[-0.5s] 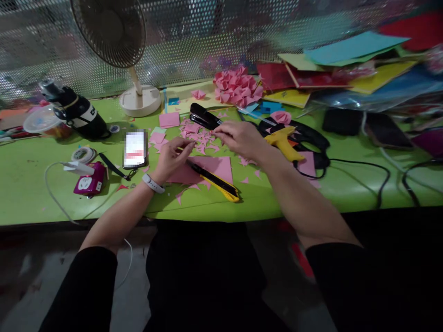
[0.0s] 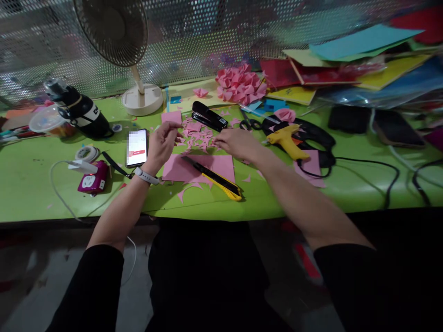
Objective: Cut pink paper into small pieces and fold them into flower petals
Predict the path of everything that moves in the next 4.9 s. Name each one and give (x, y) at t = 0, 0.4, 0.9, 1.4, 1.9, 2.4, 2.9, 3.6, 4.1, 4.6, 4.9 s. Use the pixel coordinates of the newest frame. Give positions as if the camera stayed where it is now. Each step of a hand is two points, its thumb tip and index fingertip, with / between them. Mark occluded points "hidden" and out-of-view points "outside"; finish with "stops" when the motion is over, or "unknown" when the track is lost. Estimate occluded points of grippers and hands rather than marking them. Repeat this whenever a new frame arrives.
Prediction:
pink paper square: hidden hidden hidden hidden hidden hidden (170, 122) (172, 122) (185, 132) (193, 136) (197, 136)
left hand: (176, 128)/(180, 127) (163, 114)/(168, 118) (208, 156)/(200, 165) (207, 166)/(209, 171) (207, 163)/(207, 168) (209, 164)/(205, 170) (208, 165)/(206, 171) (205, 157)/(203, 164) (172, 125)/(188, 125) (193, 137)/(190, 134) (195, 139)/(192, 133)
right hand: (215, 143)/(214, 145) (215, 147)/(213, 147) (201, 155)/(210, 164) (232, 116)/(235, 135) (172, 129)/(171, 119) (176, 128)/(177, 125) (176, 123)/(180, 123) (177, 118)/(179, 121) (190, 140)/(189, 139) (199, 140)/(207, 135) (200, 141)/(205, 141)

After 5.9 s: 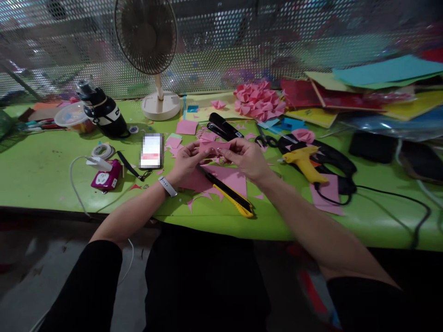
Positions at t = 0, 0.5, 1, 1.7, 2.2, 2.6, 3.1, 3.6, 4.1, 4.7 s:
right hand: (216, 151)/(222, 151) (216, 152)/(223, 152) (216, 152)/(222, 152) (215, 152)/(220, 156) (214, 154)/(222, 159) (215, 159)/(221, 161) (217, 159)/(224, 162) (221, 157)/(228, 161) (216, 151)/(221, 157) (214, 155)/(221, 159)

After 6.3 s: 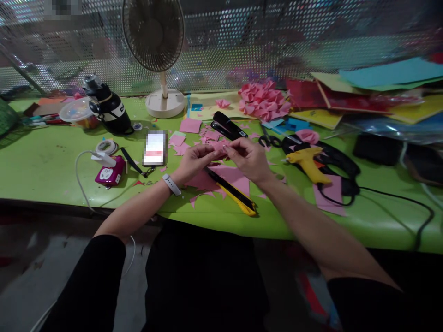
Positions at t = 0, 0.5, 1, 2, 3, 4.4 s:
pink paper square: (219, 148) (220, 148) (223, 154) (223, 156) (225, 152) (200, 135)
left hand: (223, 153)/(220, 155) (223, 153)/(222, 153) (225, 156)/(223, 159) (224, 160)/(227, 166) (227, 160)/(224, 167) (202, 131)/(197, 137)
right hand: (222, 149)/(225, 151) (221, 150)/(224, 152) (222, 149)/(230, 154) (220, 150)/(229, 155) (220, 152)/(224, 146) (283, 122)/(278, 124)

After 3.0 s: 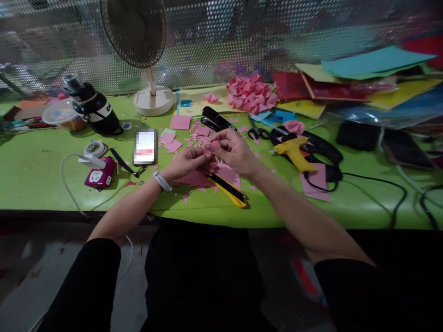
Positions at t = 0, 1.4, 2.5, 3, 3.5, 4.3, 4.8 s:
pink paper square: (213, 148) (188, 132) (198, 133) (199, 135) (199, 136) stops
black-handled scissors: (257, 132) (257, 132) hidden (228, 147) (221, 154) stops
left hand: (216, 156)/(214, 162) (190, 128)/(186, 135) (197, 138)/(194, 140) (201, 139)/(196, 141) (202, 138)/(196, 143) stops
right hand: (208, 148)/(212, 142) (268, 116)/(264, 118) unknown

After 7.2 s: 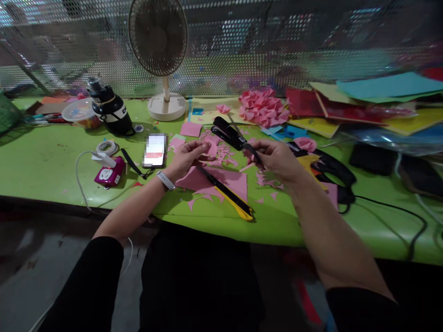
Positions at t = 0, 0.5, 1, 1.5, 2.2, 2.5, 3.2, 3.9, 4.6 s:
pink paper square: (210, 148) (209, 144) (214, 156) (184, 123) (173, 114) (184, 120) (205, 156) hidden hidden
black-handled scissors: (249, 148) (261, 147) (258, 153) (257, 153) (253, 157) (256, 153) (255, 155) (261, 156) (261, 156)
small pink paper piece: (177, 143) (177, 143) (177, 143) (177, 143) (177, 143) (177, 143) (177, 143) (181, 138) (185, 133)
left hand: (211, 144)/(207, 147) (204, 145)/(202, 146) (209, 151)/(206, 147) (187, 123)/(183, 127) (176, 115)/(170, 117) (187, 122)/(180, 123) (209, 156)/(202, 163) (170, 107)/(174, 125) (182, 116)/(185, 132)
right hand: (239, 154)/(247, 155) (258, 150)/(265, 153) (254, 157)/(264, 157) (253, 156)/(263, 163) (246, 159)/(259, 167) (253, 155)/(264, 163) (260, 153)/(266, 155) (184, 150)/(182, 145) (191, 131)/(188, 136)

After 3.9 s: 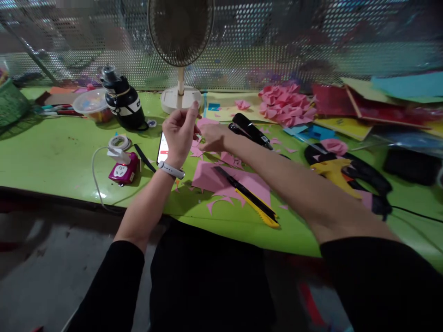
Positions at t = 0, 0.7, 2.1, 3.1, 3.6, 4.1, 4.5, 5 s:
small pink paper piece: (203, 134) (208, 129) (266, 155) (265, 155) (261, 159) (266, 159) (265, 161) (266, 166)
left hand: (197, 99)/(198, 119) (207, 110)/(207, 128) (252, 158)/(253, 145) (253, 158)/(250, 146) (250, 161)/(241, 162) (253, 161)/(240, 164) (249, 161)/(237, 165) (252, 168)/(241, 169)
right hand: (201, 146)/(198, 142) (210, 127)/(205, 131) (255, 155)/(253, 154) (252, 156)/(252, 157) (252, 156)/(253, 158) (252, 158)/(252, 160) (250, 162)/(250, 169) (249, 167)/(249, 171)

